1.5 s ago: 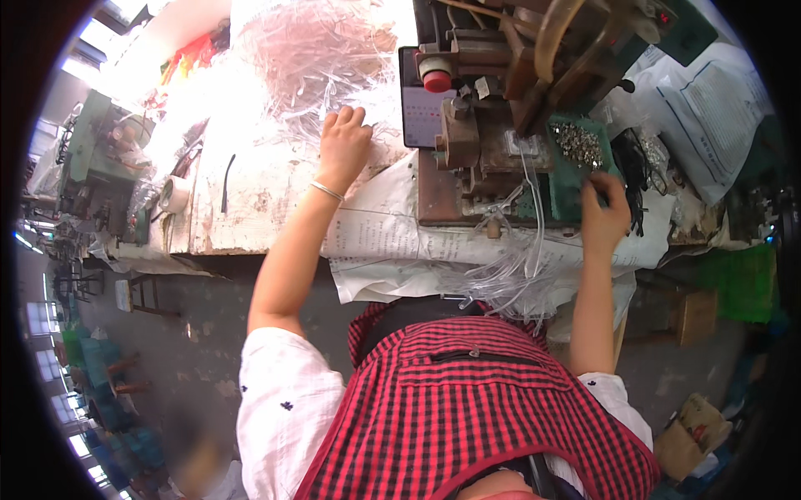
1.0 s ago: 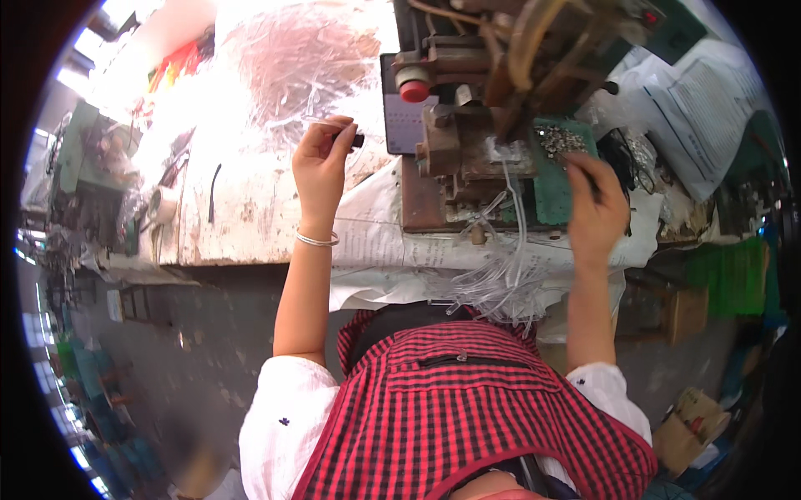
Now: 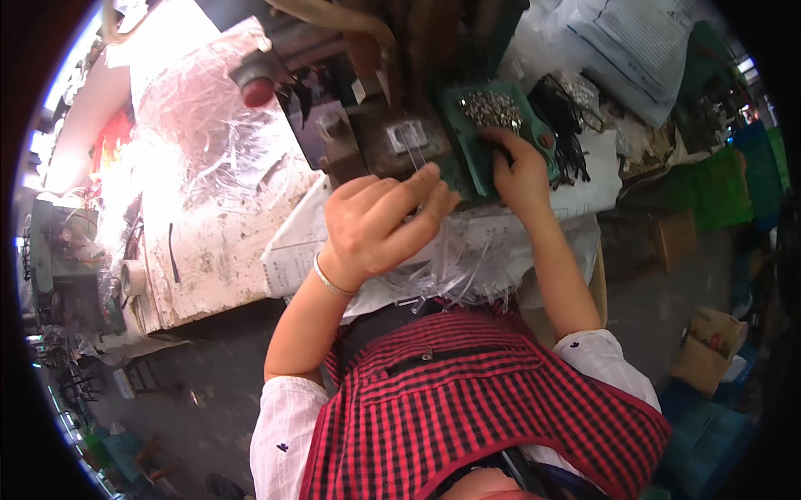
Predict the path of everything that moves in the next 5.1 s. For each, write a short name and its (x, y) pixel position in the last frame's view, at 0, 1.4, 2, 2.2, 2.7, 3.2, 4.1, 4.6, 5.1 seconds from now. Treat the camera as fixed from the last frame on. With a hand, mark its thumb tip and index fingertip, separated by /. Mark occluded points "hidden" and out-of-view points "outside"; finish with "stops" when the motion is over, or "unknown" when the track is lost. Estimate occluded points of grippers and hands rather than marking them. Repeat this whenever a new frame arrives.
small black tool: hidden hidden hidden (261, 172) (268, 174) (287, 180) (433, 227) (428, 249) hidden
clear plastic eyeglass temple: (432, 200) (453, 192) (453, 192) (453, 192) hidden hidden hidden hidden hidden
clear plastic eyeglass temple: hidden hidden hidden hidden hidden (202, 184) (434, 200) stops
left hand: (443, 193)/(441, 189) (340, 146)/(320, 138) (341, 141)/(317, 139) (279, 153)/(260, 155) (297, 180)/(287, 184) (256, 133)/(224, 104) (412, 156)/(438, 176) (426, 202)/(437, 209) (344, 144)/(321, 138)
right hand: (506, 141)/(493, 125) (553, 161)/(550, 151) (443, 107)/(466, 72) (429, 106)/(453, 63) (449, 148)/(435, 82) (480, 142)/(442, 82) (513, 134)/(504, 117) (508, 141)/(512, 135) (519, 126)/(516, 115)

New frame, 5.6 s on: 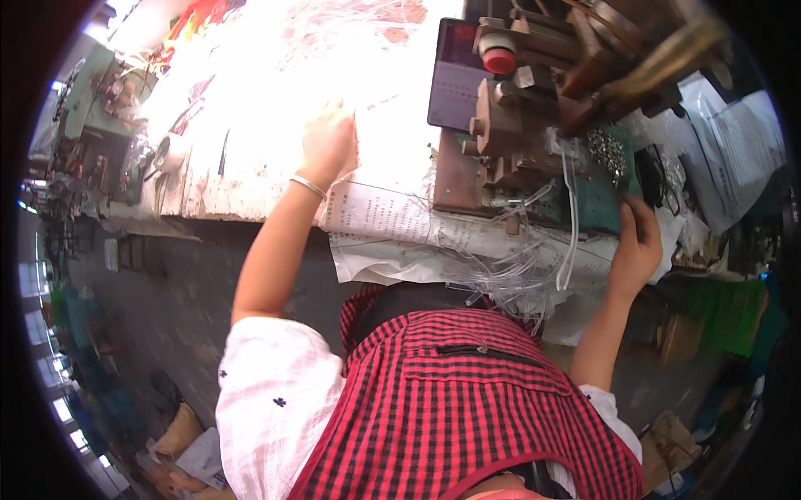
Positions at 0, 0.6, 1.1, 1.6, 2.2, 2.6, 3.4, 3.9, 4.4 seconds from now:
small black tool: hidden (360, 119) hidden hidden (413, 97) (427, 106) (477, 143) hidden hidden
clear plastic eyeglass temple: hidden hidden hidden hidden hidden hidden (359, 163) (514, 197) (570, 199)
left hand: (348, 122)/(348, 114) (345, 86)/(350, 81) (558, 199)/(573, 195) (543, 216)/(560, 202) (441, 99)/(421, 86) (320, 133)/(325, 130) (465, 144)/(472, 125) (553, 193)/(566, 195) (440, 124)/(422, 95)
right hand: (624, 209)/(627, 197) (571, 134)/(601, 102) (595, 184)/(591, 166) (591, 183)/(595, 177) (604, 176)/(606, 166) (612, 185)/(615, 177) (569, 172)/(603, 116) (597, 197)/(605, 186) (608, 177)/(613, 173)

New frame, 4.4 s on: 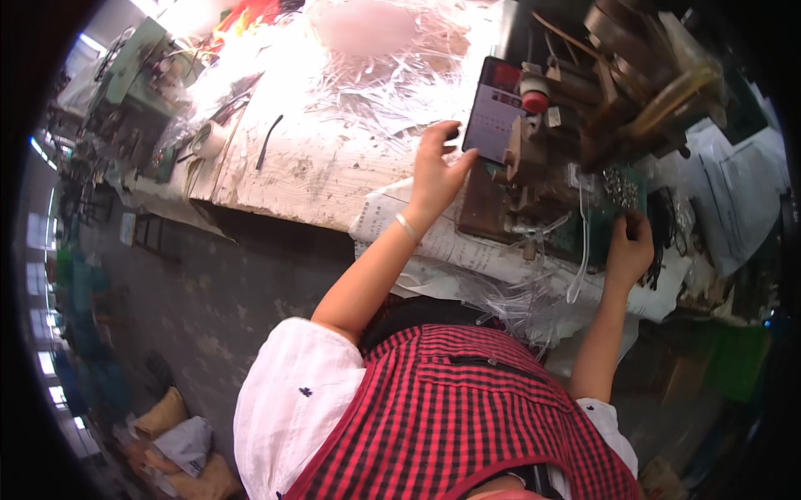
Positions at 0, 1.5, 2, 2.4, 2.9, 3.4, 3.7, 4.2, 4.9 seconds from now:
small black tool: hidden (385, 124) (543, 263) (543, 276) hidden hidden hidden hidden hidden
clear plastic eyeglass temple: hidden (371, 104) (575, 237) (581, 242) (586, 241) (586, 241) (586, 241) hidden hidden
clear plastic eyeglass temple: hidden hidden hidden hidden hidden hidden hidden (561, 225) (580, 243)
left hand: (472, 152)/(458, 123) (376, 100)/(376, 84) (572, 208)/(575, 234) (569, 224)/(568, 246) (504, 158)/(468, 118) (386, 124)/(390, 114) (408, 121)/(413, 109) (546, 229)/(557, 221) (570, 231)/(582, 224)
right hand: (622, 215)/(626, 212) (582, 187)/(612, 146) (629, 214)/(629, 201) (603, 213)/(608, 206) (623, 213)/(624, 204) (632, 248)/(636, 238) (593, 170)/(607, 158) (592, 194)/(614, 154) (610, 228)/(616, 225)

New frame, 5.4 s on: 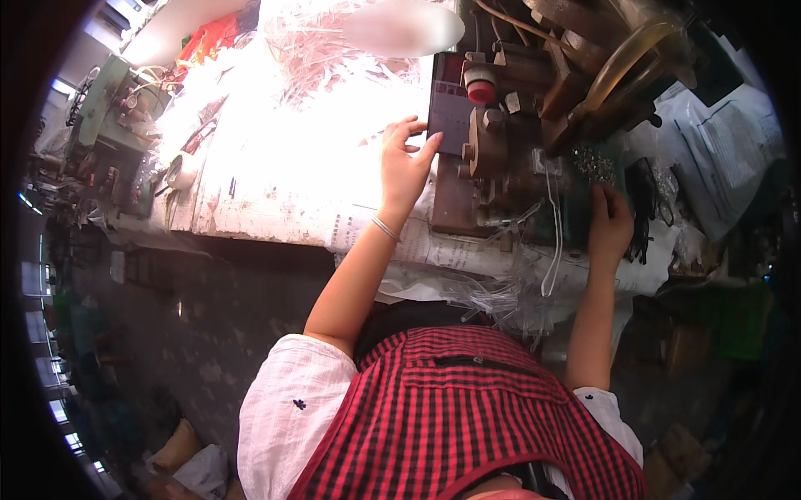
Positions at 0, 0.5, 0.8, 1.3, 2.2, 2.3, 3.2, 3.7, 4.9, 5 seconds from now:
small black tool: hidden hidden (347, 122) (462, 154) hidden hidden hidden (342, 160) (401, 142) (406, 140)
clear plastic eyeglass temple: hidden hidden hidden (423, 156) (555, 234) (555, 234) (555, 234) (555, 234) hidden hidden
clear plastic eyeglass temple: hidden hidden hidden hidden hidden hidden hidden (324, 136) (558, 229) (558, 229)
left hand: (438, 137)/(426, 127) (341, 135)/(363, 117) (361, 134)/(370, 129) (440, 144)/(441, 119) (473, 211)/(475, 192) (424, 155)/(411, 134) (357, 146)/(355, 142) (334, 131)/(338, 128) (485, 214)/(489, 200) (431, 160)/(417, 137)
right hand: (598, 191)/(599, 183) (617, 231)/(621, 221) (566, 150)/(577, 139) (548, 158)/(573, 126) (586, 184)/(590, 178) (587, 180)/(590, 174) (606, 217)/(609, 206) (554, 157)/(578, 136) (601, 204)/(604, 201) (601, 201)/(604, 195)

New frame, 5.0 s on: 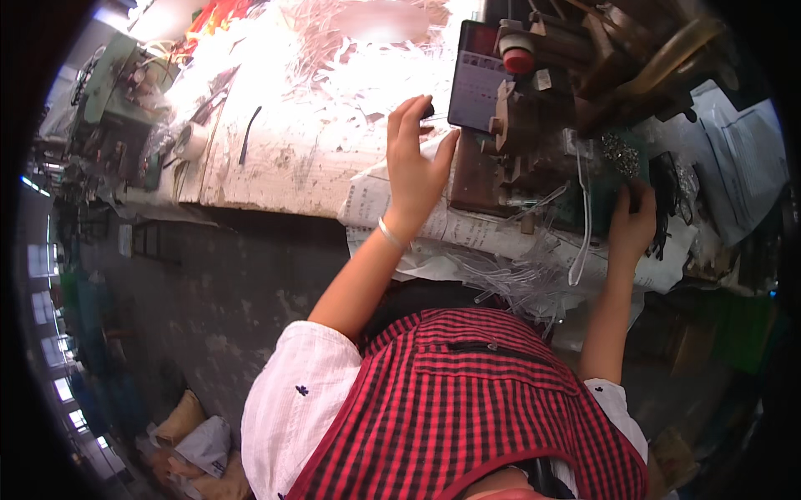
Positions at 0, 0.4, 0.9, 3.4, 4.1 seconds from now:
small black tool: (427, 110) hidden hidden hidden (393, 93)
clear plastic eyeglass temple: hidden hidden hidden (546, 207) (572, 215)
left hand: (453, 132)/(439, 107) (467, 114)/(458, 107) (473, 114)/(453, 105) (564, 198)/(575, 194) (418, 95)/(414, 88)
right hand: (624, 189)/(627, 183) (630, 176)/(632, 166) (638, 188)/(639, 173) (602, 189)/(610, 184) (622, 185)/(626, 178)

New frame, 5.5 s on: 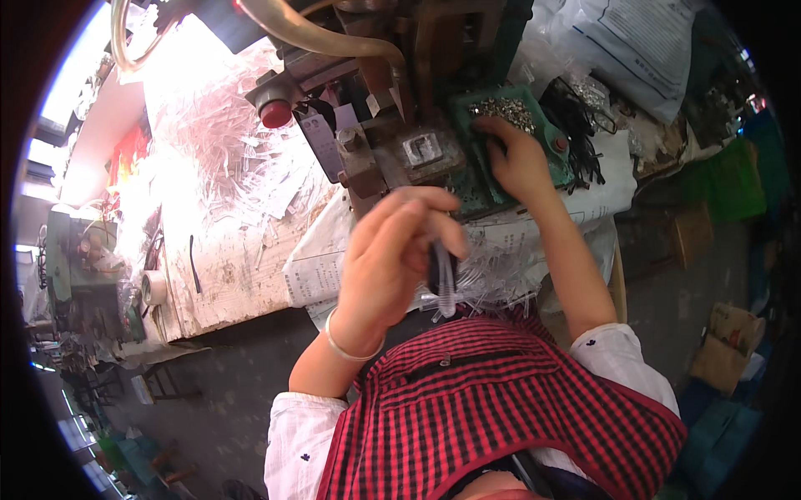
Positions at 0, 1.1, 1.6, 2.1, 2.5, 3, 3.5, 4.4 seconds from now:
small black tool: (439, 267) hidden hidden hidden hidden hidden (281, 215) (301, 146)
clear plastic eyeglass temple: (442, 256) (466, 207) (466, 207) (466, 207) hidden hidden hidden hidden
clear plastic eyeglass temple: hidden hidden hidden hidden hidden hidden (235, 214) (266, 136)
small metal hinge: hidden hidden hidden hidden hidden hidden (512, 124) (412, 132)
left hand: (410, 201)/(445, 201) (333, 159)/(320, 147) (336, 158)/(326, 151) (360, 166)/(336, 149) (377, 159)/(336, 144) (267, 233)/(262, 236) (251, 207)/(249, 194) (255, 129)/(243, 126)
right hand: (497, 144)/(482, 122) (530, 155)/(534, 151) (536, 159)/(532, 149) (514, 135)/(518, 132) (515, 120)/(520, 119) (504, 122)/(507, 115) (510, 127)/(517, 121) (413, 139)/(432, 113)

